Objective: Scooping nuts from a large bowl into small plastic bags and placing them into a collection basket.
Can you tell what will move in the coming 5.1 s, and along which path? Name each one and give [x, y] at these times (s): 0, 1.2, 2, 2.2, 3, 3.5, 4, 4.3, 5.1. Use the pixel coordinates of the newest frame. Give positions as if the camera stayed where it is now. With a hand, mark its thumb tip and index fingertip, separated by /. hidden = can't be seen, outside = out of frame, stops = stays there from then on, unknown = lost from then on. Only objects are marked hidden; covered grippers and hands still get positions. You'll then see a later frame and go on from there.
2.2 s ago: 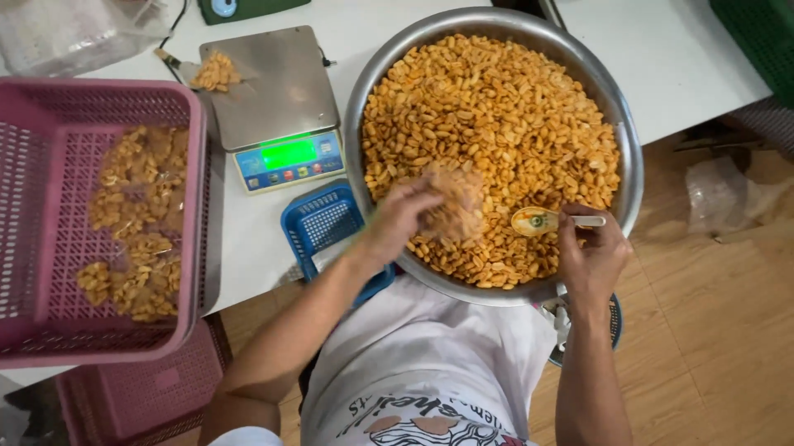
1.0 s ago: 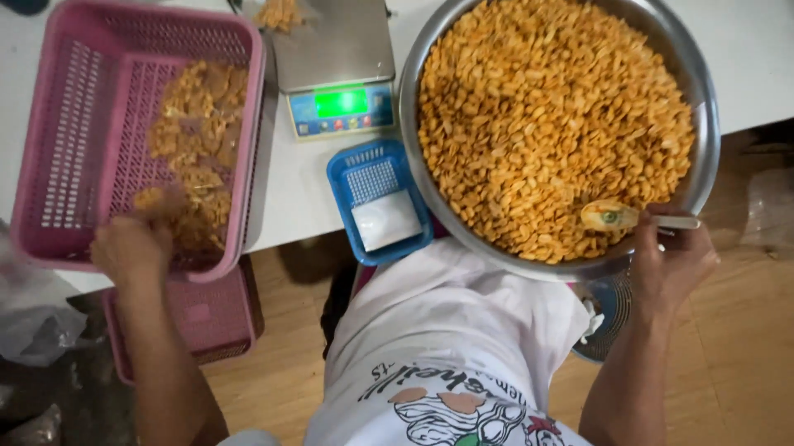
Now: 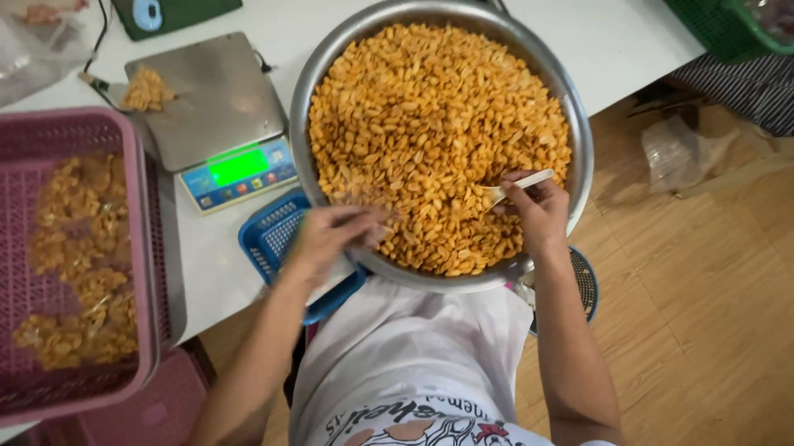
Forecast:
white plastic spoon: [511, 187] [507, 175] [530, 153] [546, 152] [507, 194] [530, 176] [538, 173] [543, 191] [508, 186]
small clear nut bag: [146, 90] [146, 90] [146, 90] [146, 90] [156, 92] [437, 226] [445, 233] [76, 188] hidden
small clear nut bag: [366, 217] [414, 197] [461, 202] [446, 201] [247, 92] stops
left hand: [372, 219]/[376, 213] [421, 193]/[412, 206] [458, 224]/[464, 192] [444, 207]/[447, 214] [134, 89]/[134, 92] [442, 258]/[436, 197] [440, 236]/[444, 224] [73, 189]/[74, 188] [308, 249]/[304, 247]
right hand: [504, 183]/[507, 177] [509, 173]/[510, 167] [530, 146]/[535, 138] [554, 141]/[559, 137] [513, 186]/[512, 182] [532, 164]/[539, 160] [549, 159]/[555, 159] [552, 182]/[557, 179] [504, 183]/[505, 180]

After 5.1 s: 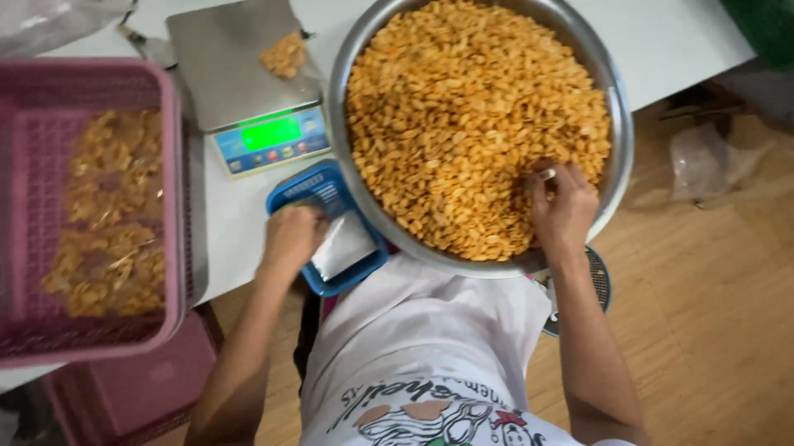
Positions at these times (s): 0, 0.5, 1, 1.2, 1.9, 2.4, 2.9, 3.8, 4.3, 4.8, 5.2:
white plastic spoon: [541, 177] [548, 173] [545, 171] [578, 160] [548, 192] [563, 196] [550, 188] [550, 174] [544, 168] [609, 155] [577, 178]
small clear nut bag: [284, 56] [284, 56] [284, 56] [284, 56] [284, 56] [40, 96] hidden hidden hidden hidden hidden
small clear nut bag: hidden [406, 187] [490, 199] [494, 191] [209, 50] stops
small clear nut bag: hidden hidden hidden hidden hidden hidden hidden [413, 193] [493, 197] [506, 196] [290, 53]
left hand: [329, 225]/[325, 222] [420, 195]/[422, 193] [505, 202]/[498, 197] [493, 210]/[501, 178] [256, 87]/[268, 54] [17, 105]/[15, 99] [121, 124]/[87, 100] [422, 201]/[424, 200] [502, 211]/[507, 186] [501, 198]/[493, 209] [275, 77]/[282, 68]
right hand: [537, 174]/[539, 171] [538, 169]/[542, 161] [545, 168]/[540, 165] [584, 153]/[580, 153] [557, 182]/[561, 179] [571, 185]/[581, 180] [564, 177]/[561, 171] [539, 173]/[543, 165] [561, 166]/[556, 162] [618, 142]/[626, 141] [588, 167]/[589, 166]

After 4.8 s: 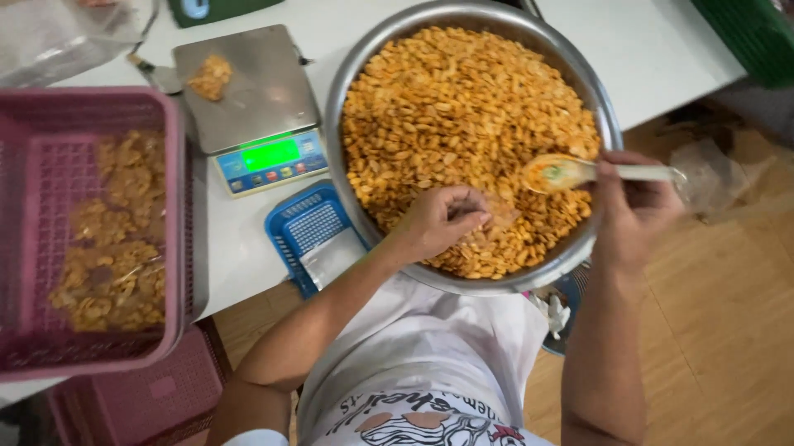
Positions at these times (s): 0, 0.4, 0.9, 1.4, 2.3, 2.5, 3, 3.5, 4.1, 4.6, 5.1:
white plastic spoon: [593, 172] [565, 195] [546, 203] [561, 202] [547, 184] [534, 180] [559, 166] [562, 162] [539, 196] [560, 202] [573, 176]
small clear nut bag: [211, 78] [211, 78] [106, 173] hidden hidden hidden hidden hidden hidden hidden hidden
small clear nut bag: [494, 213] [290, 77] [280, 81] [280, 81] [280, 81] [280, 81] [280, 81] [280, 81] [280, 81] [120, 104] hidden
small clear nut bag: hidden hidden hidden hidden [437, 211] [464, 214] [480, 207] [483, 201] [227, 75] [214, 83] [214, 83]
left hand: [488, 215]/[481, 225] [275, 100]/[281, 91] [52, 165]/[44, 165] [249, 237]/[251, 220] [445, 220]/[431, 228] [471, 217]/[464, 218] [480, 219]/[490, 187] [482, 224]/[482, 190] [238, 84]/[238, 79] [89, 98]/[93, 94] [306, 222]/[305, 198]
right hand: [601, 160]/[609, 159] [575, 184]/[577, 182] [551, 193]/[559, 189] [567, 191]/[570, 189] [549, 174]/[555, 168] [534, 171]/[535, 166] [558, 157]/[562, 151] [570, 152]/[576, 149] [551, 186]/[553, 183] [566, 193]/[572, 188] [582, 171]/[585, 165]

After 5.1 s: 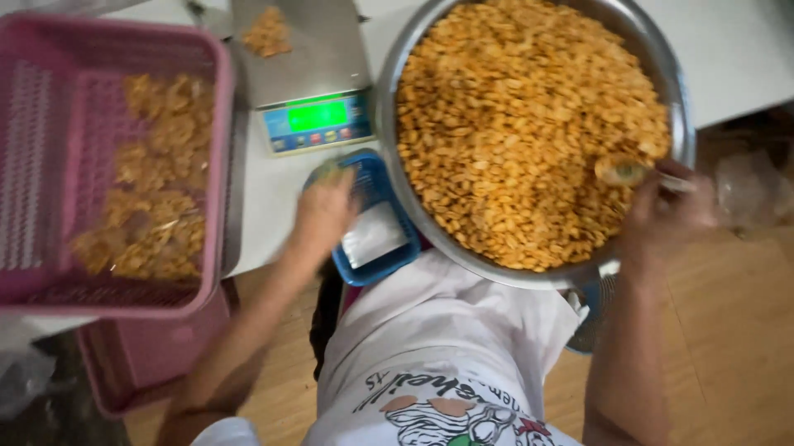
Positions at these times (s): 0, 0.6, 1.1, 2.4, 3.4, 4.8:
white plastic spoon: [643, 176] [585, 193] [607, 175] [618, 192] [620, 193] [593, 203]
small clear nut bag: [267, 33] [267, 33] [267, 33] [267, 33] [512, 213] hidden
small clear nut bag: hidden [423, 189] [537, 205] [352, 27] [335, 32] [335, 32]
left hand: [345, 193]/[347, 168] [411, 190]/[415, 182] [536, 214]/[531, 199] [365, 30]/[367, 27] [507, 245]/[519, 189] [357, 203]/[358, 209]
right hand: [653, 172]/[659, 165] [572, 195]/[576, 186] [605, 166]/[608, 160] [631, 183]/[633, 181] [629, 181]/[634, 182] [581, 206]/[583, 199]

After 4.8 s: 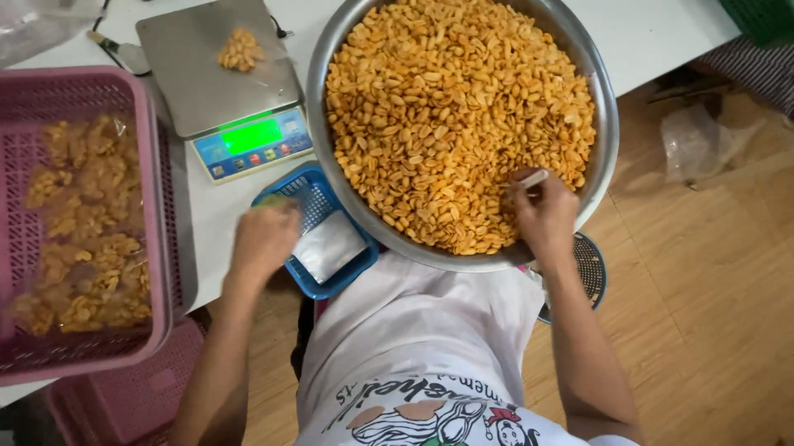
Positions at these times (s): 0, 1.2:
white plastic spoon: [526, 182] [582, 149]
left hand: [301, 219]/[304, 225] [481, 201]/[489, 181]
right hand: [516, 186]/[516, 180] [593, 141]/[592, 143]

